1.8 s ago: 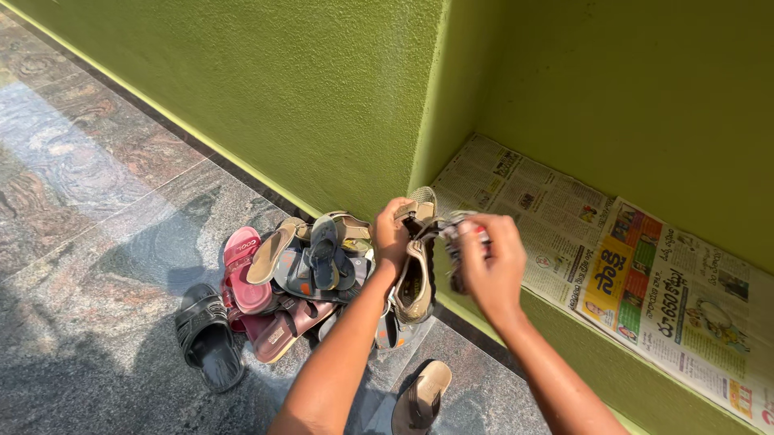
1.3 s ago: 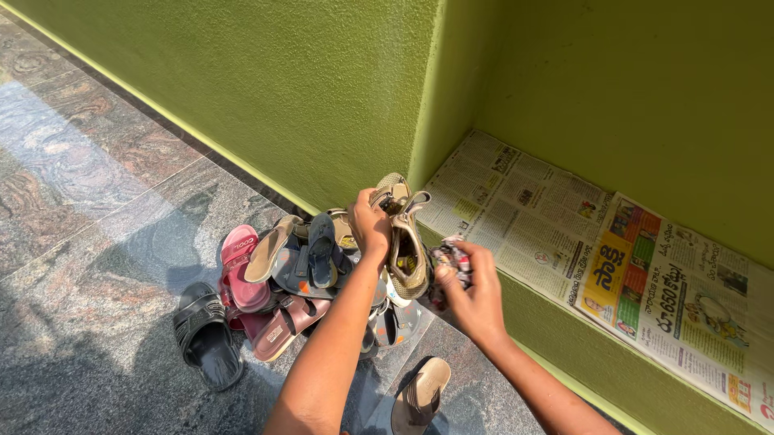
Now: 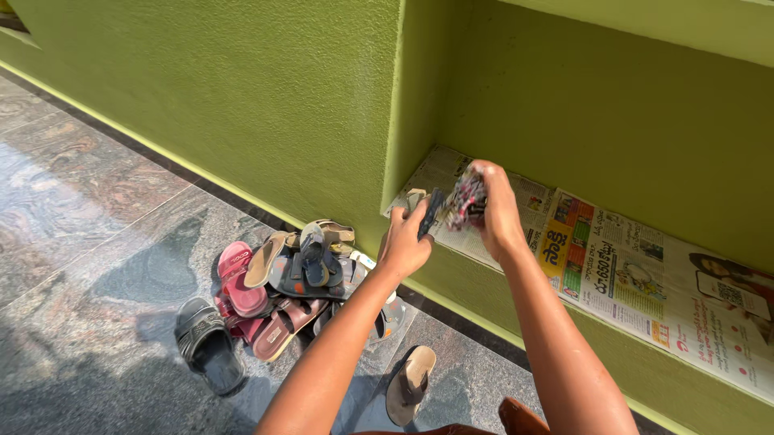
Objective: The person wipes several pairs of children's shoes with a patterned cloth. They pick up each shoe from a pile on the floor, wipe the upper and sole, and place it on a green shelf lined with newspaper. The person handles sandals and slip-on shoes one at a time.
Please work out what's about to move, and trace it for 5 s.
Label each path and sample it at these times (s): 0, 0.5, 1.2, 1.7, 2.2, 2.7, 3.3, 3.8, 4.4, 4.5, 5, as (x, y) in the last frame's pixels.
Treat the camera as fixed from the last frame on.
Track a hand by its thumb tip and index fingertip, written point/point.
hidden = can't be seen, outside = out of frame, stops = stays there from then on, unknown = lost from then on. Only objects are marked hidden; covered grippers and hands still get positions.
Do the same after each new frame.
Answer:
beige and yellow strap sandal: (423, 211) (394, 270) (401, 237) (418, 246) (384, 221) (437, 260) (427, 236) (410, 215) (420, 223) (406, 221) (431, 228)
patterned cloth: (464, 199) (412, 189) (440, 198) (418, 234) (398, 259) (466, 212) (432, 225) (422, 260) (420, 253) (416, 270) (464, 222)
left hand: (424, 240)/(424, 198) (414, 244)/(406, 215) (394, 192)/(401, 193) (401, 205)/(419, 215) (365, 187)/(376, 190) (449, 224)/(460, 225) (413, 199)/(427, 201) (383, 182)/(397, 180) (408, 189)/(415, 201) (383, 187)/(395, 190) (406, 190)/(426, 194)
right hand: (489, 173)/(473, 169) (412, 189)/(419, 181) (446, 193)/(455, 184) (425, 246)/(430, 220) (400, 271)/(402, 251) (471, 223)/(473, 203) (441, 236)/(440, 212) (417, 272)/(409, 252) (418, 261)/(418, 244) (411, 278)/(410, 260) (461, 228)/(464, 218)

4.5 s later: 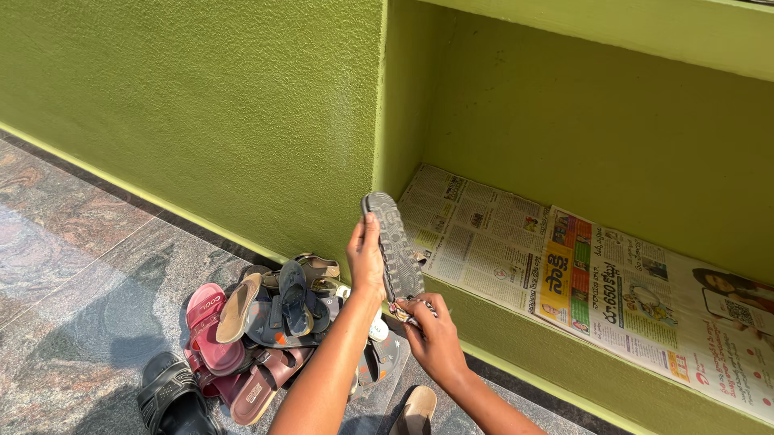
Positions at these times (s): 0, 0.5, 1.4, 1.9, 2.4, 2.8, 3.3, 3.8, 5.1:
beige and yellow strap sandal: (395, 254) (426, 264) (391, 257) (410, 267) (439, 301) (430, 312) (425, 301) (435, 299) (439, 298)
patterned cloth: (411, 311) (461, 254) (431, 294) (450, 276) (484, 289) (479, 272) (503, 265) (474, 263) (459, 272)
left hand: (368, 218)/(382, 220) (395, 224)/(418, 227) (339, 233)/(357, 228) (362, 246)/(382, 247) (449, 292)/(433, 263) (419, 284)/(425, 269) (413, 270)/(417, 258) (427, 272)/(426, 261) (436, 270)/(430, 261)
right hand: (407, 319)/(404, 299) (458, 260)/(460, 249) (442, 318)/(426, 308) (429, 293)/(444, 266) (493, 251)/(490, 258) (472, 267)/(479, 260) (492, 262)/(497, 253) (466, 267)/(470, 258) (453, 284)/(455, 270)

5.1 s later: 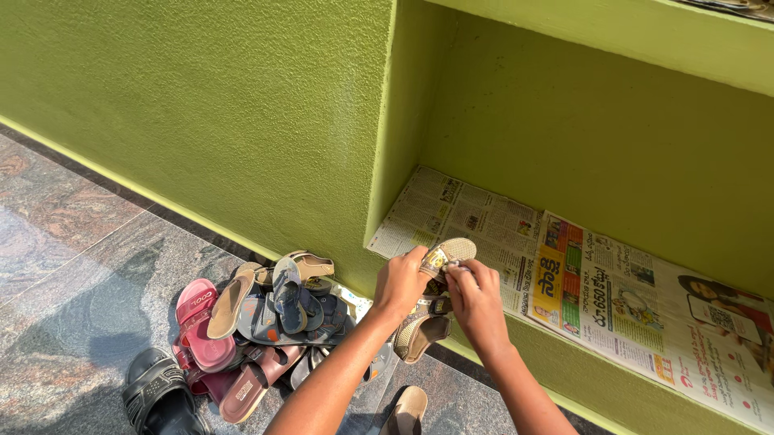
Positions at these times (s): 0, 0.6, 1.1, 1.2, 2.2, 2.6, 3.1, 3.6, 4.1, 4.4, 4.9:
beige and yellow strap sandal: (433, 296) (420, 289) (420, 275) (426, 281) (435, 285) (401, 269) (394, 250) (415, 254) (416, 252) (421, 250) (423, 267)
patterned cloth: (453, 271) (483, 264) (438, 272) (439, 276) (451, 274) (419, 296) (411, 307) (454, 273) (470, 275) (451, 313) (457, 288)
left hand: (430, 268)/(424, 259) (403, 262)/(400, 248) (409, 255)/(401, 248) (421, 261)/(409, 253) (423, 258)/(432, 245) (383, 238)/(388, 233) (371, 226)/(385, 215) (383, 228)/(414, 225) (376, 226)/(408, 223) (383, 226)/(411, 220) (436, 281)/(398, 234)
right hand: (447, 282)/(450, 268) (474, 268)/(480, 257) (437, 285)/(454, 264) (434, 284)/(448, 268) (439, 276)/(453, 273) (422, 297)/(433, 288) (422, 319)/(414, 299) (461, 276)/(468, 257) (486, 265)/(481, 257) (452, 273)/(439, 301) (441, 287)/(450, 292)

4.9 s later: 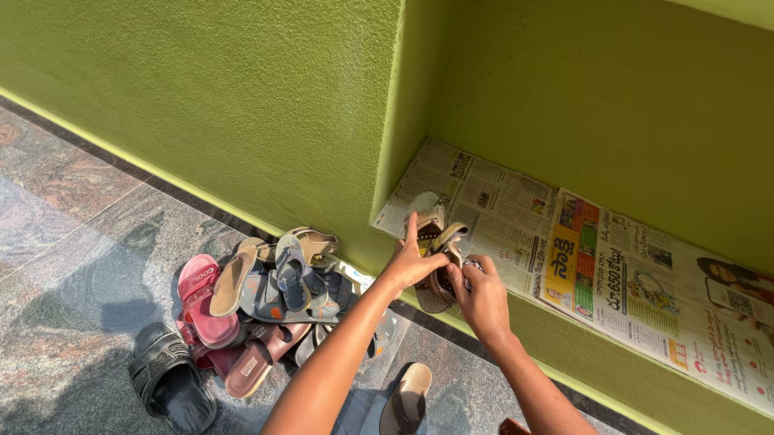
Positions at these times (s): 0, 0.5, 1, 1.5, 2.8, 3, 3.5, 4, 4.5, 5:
beige and yellow strap sandal: (434, 248) (438, 231) (448, 226) (464, 239) (454, 221) stops
patterned cloth: (469, 271) (478, 263) (447, 250) hidden (467, 312) (399, 292) (391, 239) (411, 258) (458, 251) (462, 247)
small blue-grey flip-flop: (291, 272) (291, 272) (291, 272) (291, 272) (291, 272) (288, 258) (321, 254) (415, 245) (488, 292) (471, 283)
left hand: (447, 263)/(408, 213) (421, 231)/(393, 212) (412, 220)/(425, 228) (420, 221)/(431, 238) (407, 229)/(404, 243) (320, 272)/(290, 256) (346, 259)/(343, 253) (383, 238)/(387, 222) (435, 257)/(429, 232) (428, 252)/(429, 233)
right hand: (452, 269)/(461, 275) (465, 257)/(466, 260) (450, 260)/(476, 232) (428, 285)/(435, 271) (450, 294)/(448, 290) (391, 283)/(390, 273) (397, 237)/(400, 224) (405, 280)/(417, 244) (467, 264)/(474, 239) (463, 247)/(471, 236)

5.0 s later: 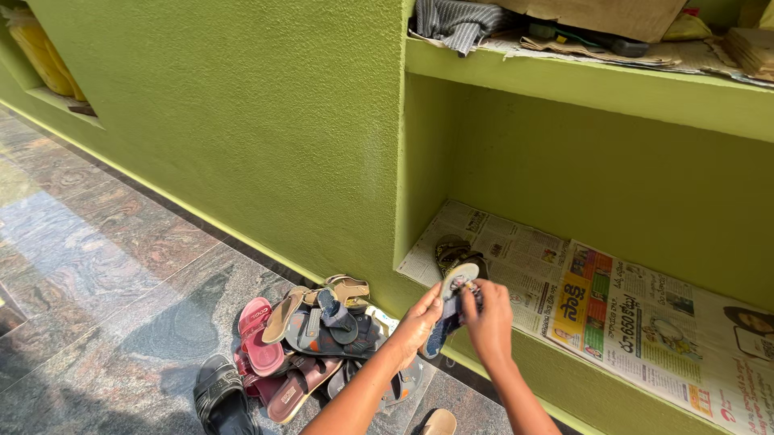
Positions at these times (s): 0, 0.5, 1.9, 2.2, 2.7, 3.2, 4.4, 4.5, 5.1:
patterned cloth: (468, 291) (497, 287) (473, 285) (421, 326) (430, 322) (463, 300) (468, 284) (444, 298) (475, 288)
small blue-grey flip-flop: (449, 307) (460, 316) (440, 304) (411, 286) (421, 288) (422, 297) (435, 300) (424, 292) (440, 325)
left hand: (438, 295)/(442, 280) (455, 312)/(456, 296) (428, 295)/(437, 284) (396, 284)/(403, 271) (414, 293)/(417, 276) (405, 294)/(413, 283) (451, 318)/(428, 289) (431, 297)/(412, 283) (452, 332)/(441, 309)
right hand: (468, 290)/(476, 281) (489, 278)/(497, 273) (474, 299)/(476, 277) (428, 349)/(420, 330) (426, 327)/(424, 312) (464, 299)/(466, 284) (456, 306)/(468, 281) (434, 327)/(440, 302) (478, 292)/(480, 279)

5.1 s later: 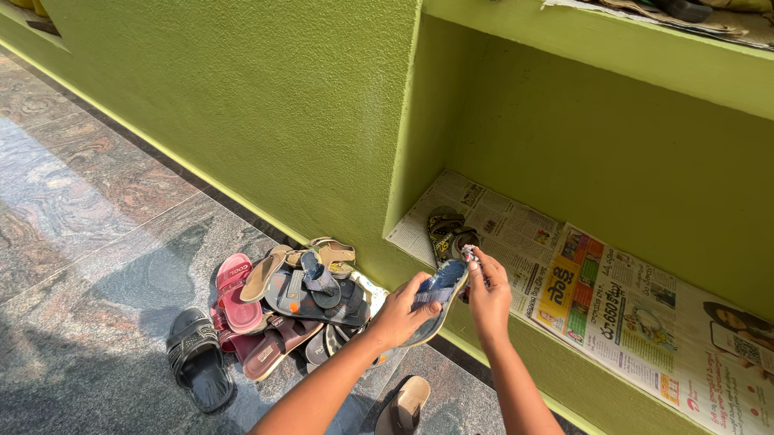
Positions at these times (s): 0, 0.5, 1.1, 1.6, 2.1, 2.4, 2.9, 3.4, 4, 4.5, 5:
patterned cloth: (469, 259) (390, 293) (449, 253) (422, 294) (477, 272) (414, 267) (486, 253) (413, 291) (487, 276) (453, 326) (521, 337)
small blue-grey flip-flop: (437, 298) (384, 251) (434, 284) (407, 270) (450, 281) (423, 249) (450, 300) (408, 256) (453, 300) (446, 246) (523, 279)
left hand: (442, 302)/(431, 277) (382, 239)/(380, 247) (432, 263)/(440, 278) (406, 260)/(398, 265) (450, 291)/(434, 279) (402, 243)/(412, 249) (448, 273)/(446, 267) (389, 243)/(402, 248) (447, 274)/(454, 288) (444, 256)/(445, 263) (523, 304)/(523, 288)
right hand: (472, 263)/(475, 249) (387, 314)/(391, 289) (458, 256)/(465, 247) (403, 300)/(428, 273) (481, 255)/(478, 256) (409, 291)/(412, 268) (491, 254)/(492, 247) (412, 292)/(420, 286) (495, 272)/(488, 273) (463, 298)/(465, 303) (527, 302)/(518, 308)

